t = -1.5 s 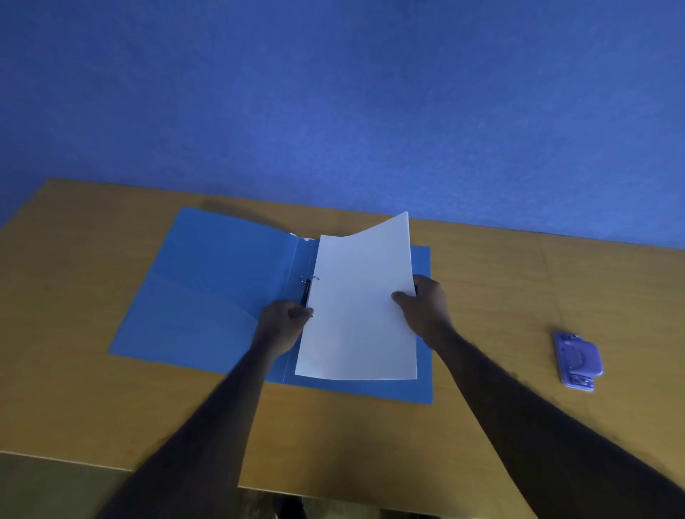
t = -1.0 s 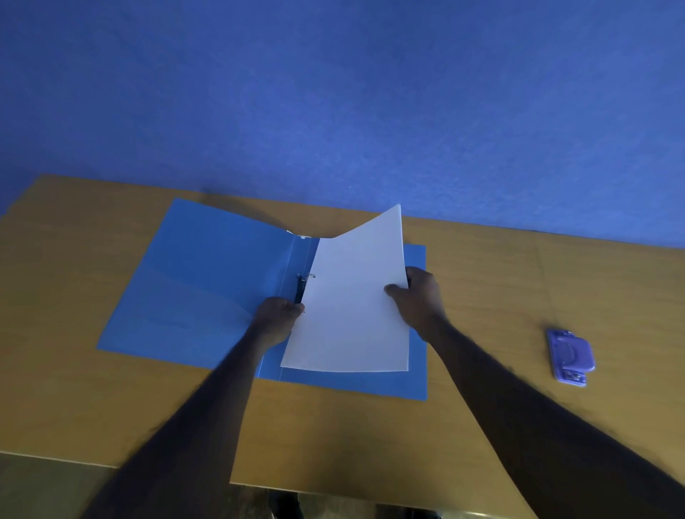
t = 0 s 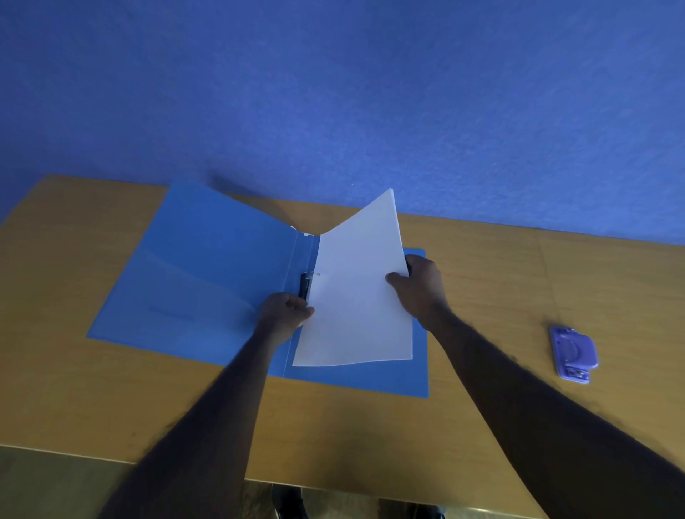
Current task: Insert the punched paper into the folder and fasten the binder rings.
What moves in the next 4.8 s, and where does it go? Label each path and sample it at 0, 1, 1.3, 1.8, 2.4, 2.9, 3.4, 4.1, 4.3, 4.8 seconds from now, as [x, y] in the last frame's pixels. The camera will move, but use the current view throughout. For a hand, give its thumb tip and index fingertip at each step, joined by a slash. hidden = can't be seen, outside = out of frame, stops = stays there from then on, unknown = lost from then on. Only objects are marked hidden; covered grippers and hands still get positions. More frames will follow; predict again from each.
stack of punched white paper: [358, 291] [361, 309] stops
left hand: [313, 310]/[307, 311] [311, 308]/[310, 316] [314, 310]/[313, 316] [316, 309]/[300, 321] [318, 310]/[303, 318] [303, 300]/[299, 322] [302, 302]/[300, 313] [316, 300]/[312, 301] [317, 301]/[311, 304] [317, 306]/[312, 312]
right hand: [395, 277]/[394, 279] [398, 307]/[416, 293] [330, 330]/[335, 292] [323, 345]/[323, 302] [322, 347]/[317, 300] [326, 347]/[327, 299] [334, 353]/[344, 312] [334, 353]/[343, 312] [354, 345]/[380, 312] [401, 332]/[404, 319]

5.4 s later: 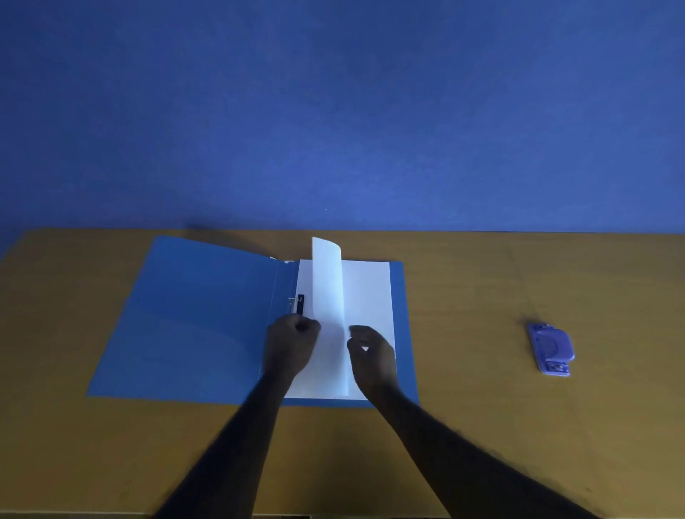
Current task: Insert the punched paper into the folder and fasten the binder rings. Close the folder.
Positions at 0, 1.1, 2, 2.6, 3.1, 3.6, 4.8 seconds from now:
stack of punched white paper: [338, 326] [327, 327] [319, 324] [294, 325] [291, 328] [282, 325] [264, 325]
left hand: [314, 324]/[314, 338] [294, 313]/[295, 314] [359, 321]/[351, 331] [200, 332]/[196, 337] [344, 327]/[338, 341] [214, 333]/[210, 356] [325, 351]/[312, 340]
right hand: [349, 343]/[348, 331] [383, 356]/[392, 347] [367, 334]/[379, 341] [366, 349]/[369, 358] [344, 344]/[331, 330] [362, 372]/[412, 361] [365, 373]/[392, 363]

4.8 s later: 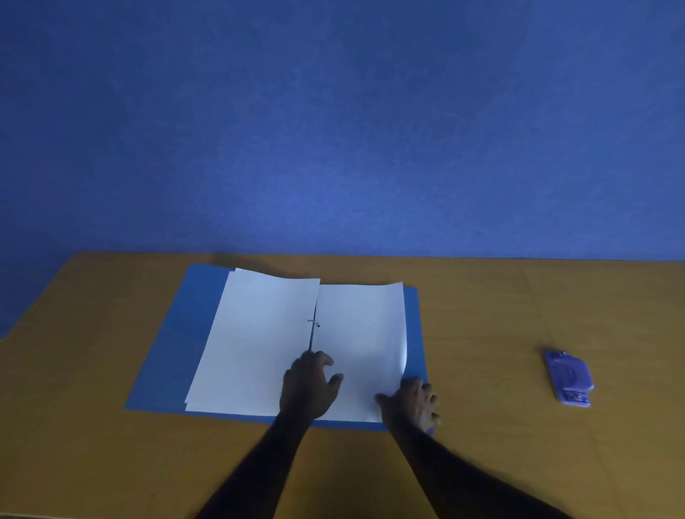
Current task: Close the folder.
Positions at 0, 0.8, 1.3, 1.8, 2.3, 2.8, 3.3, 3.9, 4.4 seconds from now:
blue ring binder folder: [291, 349] [291, 349] [291, 349] [289, 346] [317, 351] [359, 344] [367, 351] stops
stack of punched white paper: [284, 346] [273, 343] [257, 346] [258, 344] [284, 346] hidden hidden hidden hidden
left hand: [342, 372]/[330, 362] [255, 336]/[248, 353] [206, 353]/[203, 357] [166, 335]/[146, 330] [258, 291]/[267, 284] [414, 321]/[397, 320] [388, 364]/[374, 337] [377, 395]/[351, 355] [377, 390]/[357, 349]
right hand: [380, 396]/[407, 386] [338, 380]/[358, 358] [341, 399]/[361, 359] [345, 400]/[363, 361] [344, 366]/[356, 367] [401, 333]/[376, 343] [418, 372]/[424, 356] [413, 390]/[423, 366] [410, 384]/[418, 365]

